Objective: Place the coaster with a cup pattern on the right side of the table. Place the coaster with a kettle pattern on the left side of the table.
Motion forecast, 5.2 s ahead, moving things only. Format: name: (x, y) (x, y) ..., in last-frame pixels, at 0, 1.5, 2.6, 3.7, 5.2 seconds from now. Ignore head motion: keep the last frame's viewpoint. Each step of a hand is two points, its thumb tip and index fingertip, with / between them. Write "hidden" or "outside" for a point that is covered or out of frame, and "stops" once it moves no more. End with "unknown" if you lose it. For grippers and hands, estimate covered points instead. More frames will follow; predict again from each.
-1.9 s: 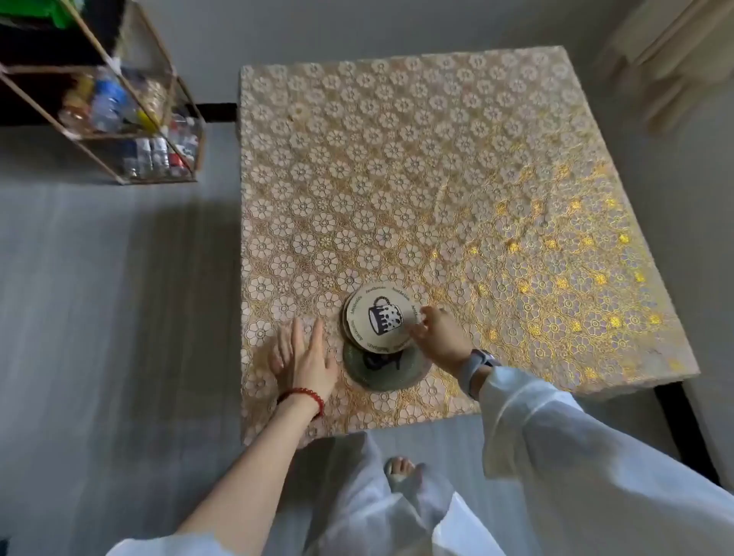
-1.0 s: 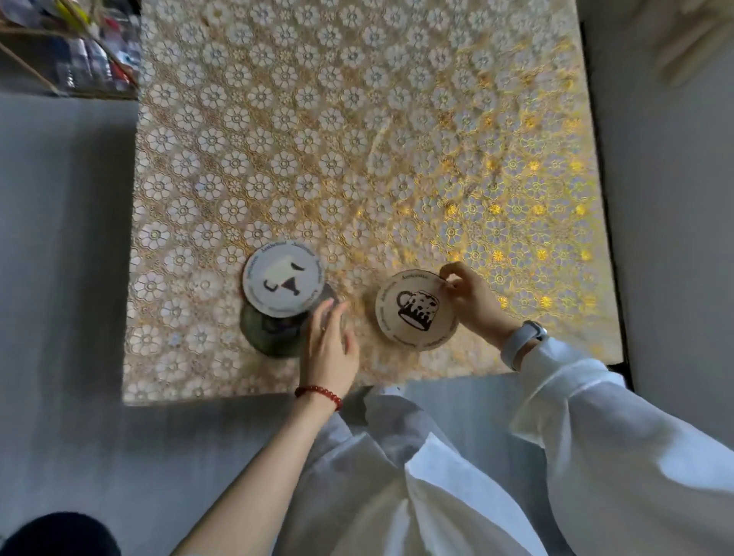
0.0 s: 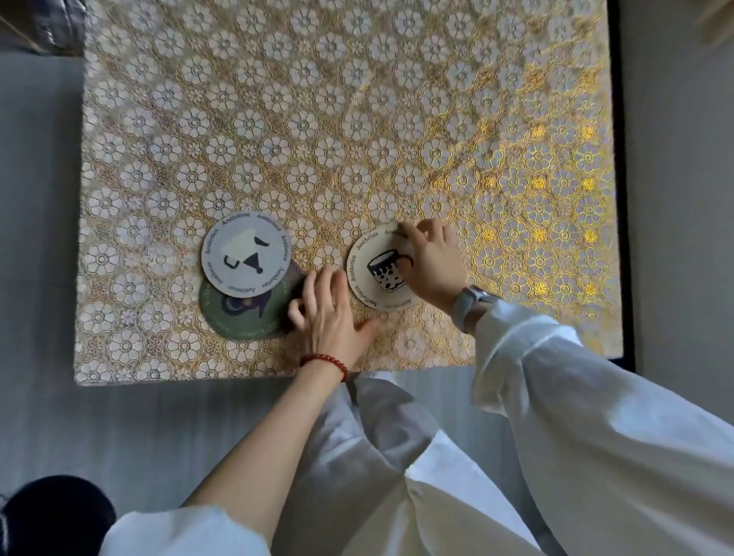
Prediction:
cream coaster with spotted mug: (388, 266) (374, 314) stops
grey coaster with white kettle: (245, 254) (245, 254) (245, 254) (245, 254) (226, 230)
left hand: (377, 316)/(341, 269) (360, 355)/(332, 292) (307, 328)/(286, 281) outside (153, 139)/(214, 114)
right hand: (407, 254)/(404, 220) (410, 341)/(420, 295) (382, 307)/(381, 280) outside (201, 255)/(212, 270)

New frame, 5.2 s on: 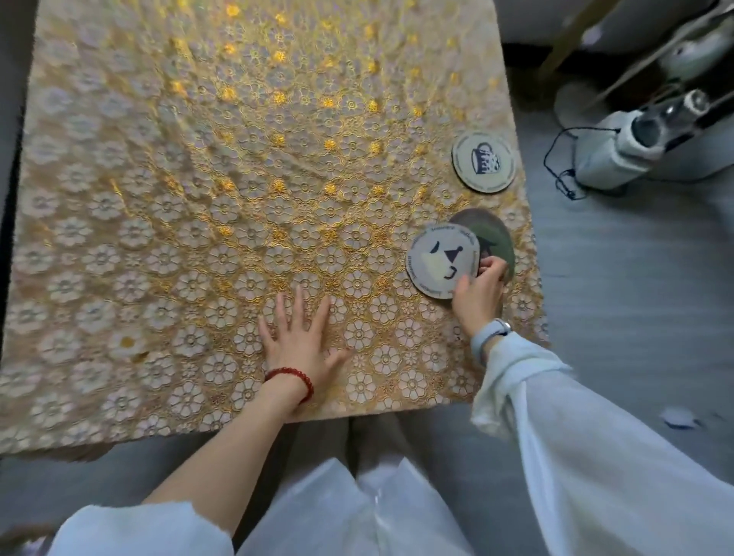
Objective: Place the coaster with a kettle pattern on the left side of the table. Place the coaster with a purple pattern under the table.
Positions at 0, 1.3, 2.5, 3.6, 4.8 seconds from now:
grey coaster with white kettle: (443, 260) (320, 363) (318, 361) (324, 371) (324, 371)
green coaster with purple teapot: (489, 245) (489, 245) (489, 245) (481, 251) (128, 364)
left hand: (351, 345)/(325, 290) (304, 400)/(276, 344) (299, 396)/(273, 342) (383, 298)/(369, 252) (128, 370)/(110, 315)
right hand: (469, 275)/(481, 264) (354, 339)/(349, 334) (344, 389)/(355, 336) (456, 280)/(470, 254) (143, 348)/(125, 344)

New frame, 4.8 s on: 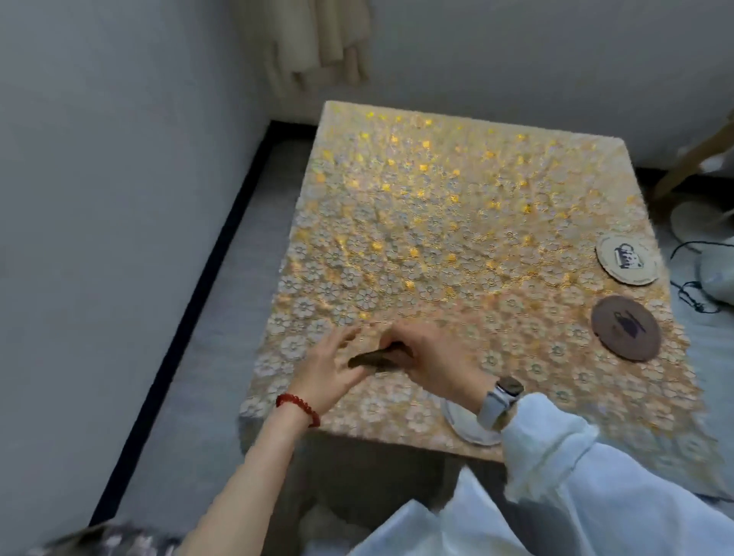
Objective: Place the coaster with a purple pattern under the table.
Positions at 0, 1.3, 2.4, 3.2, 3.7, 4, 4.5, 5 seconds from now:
green coaster with purple teapot: (378, 358) (176, 193) (330, 220) stops
left hand: (380, 362)/(369, 323) (154, 194)/(169, 186) (322, 200)/(356, 196) (311, 212)/(360, 208) (316, 208)/(359, 207) (315, 208)/(359, 206) (354, 176)/(379, 175) (360, 52)/(369, 57)
right hand: (399, 346)/(389, 341) (197, 203)/(201, 197) (331, 239)/(354, 246) (333, 236)/(351, 243) (331, 234)/(350, 241) (330, 233)/(351, 241) (353, 209)/(371, 215) (373, 93)/(381, 97)

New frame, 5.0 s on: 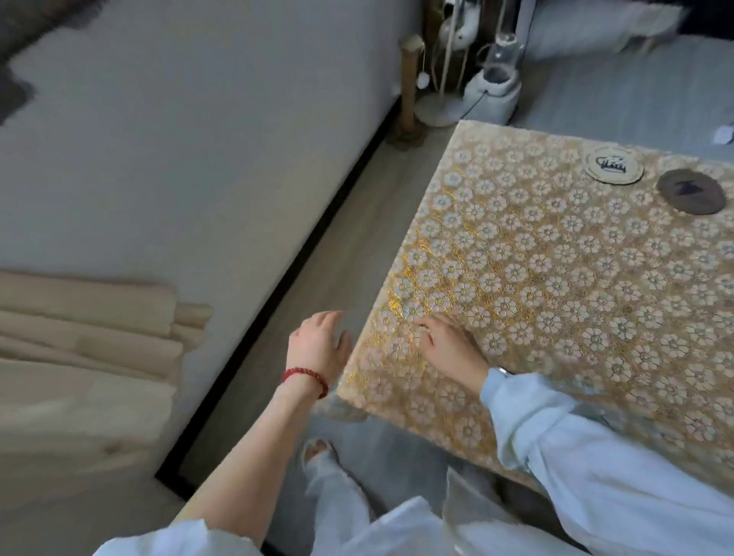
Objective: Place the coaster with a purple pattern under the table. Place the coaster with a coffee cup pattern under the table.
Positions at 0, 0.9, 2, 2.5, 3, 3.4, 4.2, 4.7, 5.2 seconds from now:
brown coaster with coffee cup: (692, 191) (692, 191) (692, 191) (690, 191) (669, 180) (514, 221) (451, 232) stops
left hand: (350, 330)/(346, 318) (296, 178)/(303, 165) (588, 152)/(613, 135) (573, 164)/(585, 151) (572, 164)/(585, 151) (508, 182)/(531, 176) (432, 221)/(474, 218) (428, 226)/(471, 221) (431, 226)/(471, 223)
right hand: (427, 332)/(418, 322) (349, 197)/(355, 189) (624, 199)/(625, 208) (659, 187)/(687, 217) (646, 197)/(661, 190) (509, 247)/(519, 237) (447, 247)/(466, 255) (442, 251)/(462, 259) (444, 250)/(462, 261)

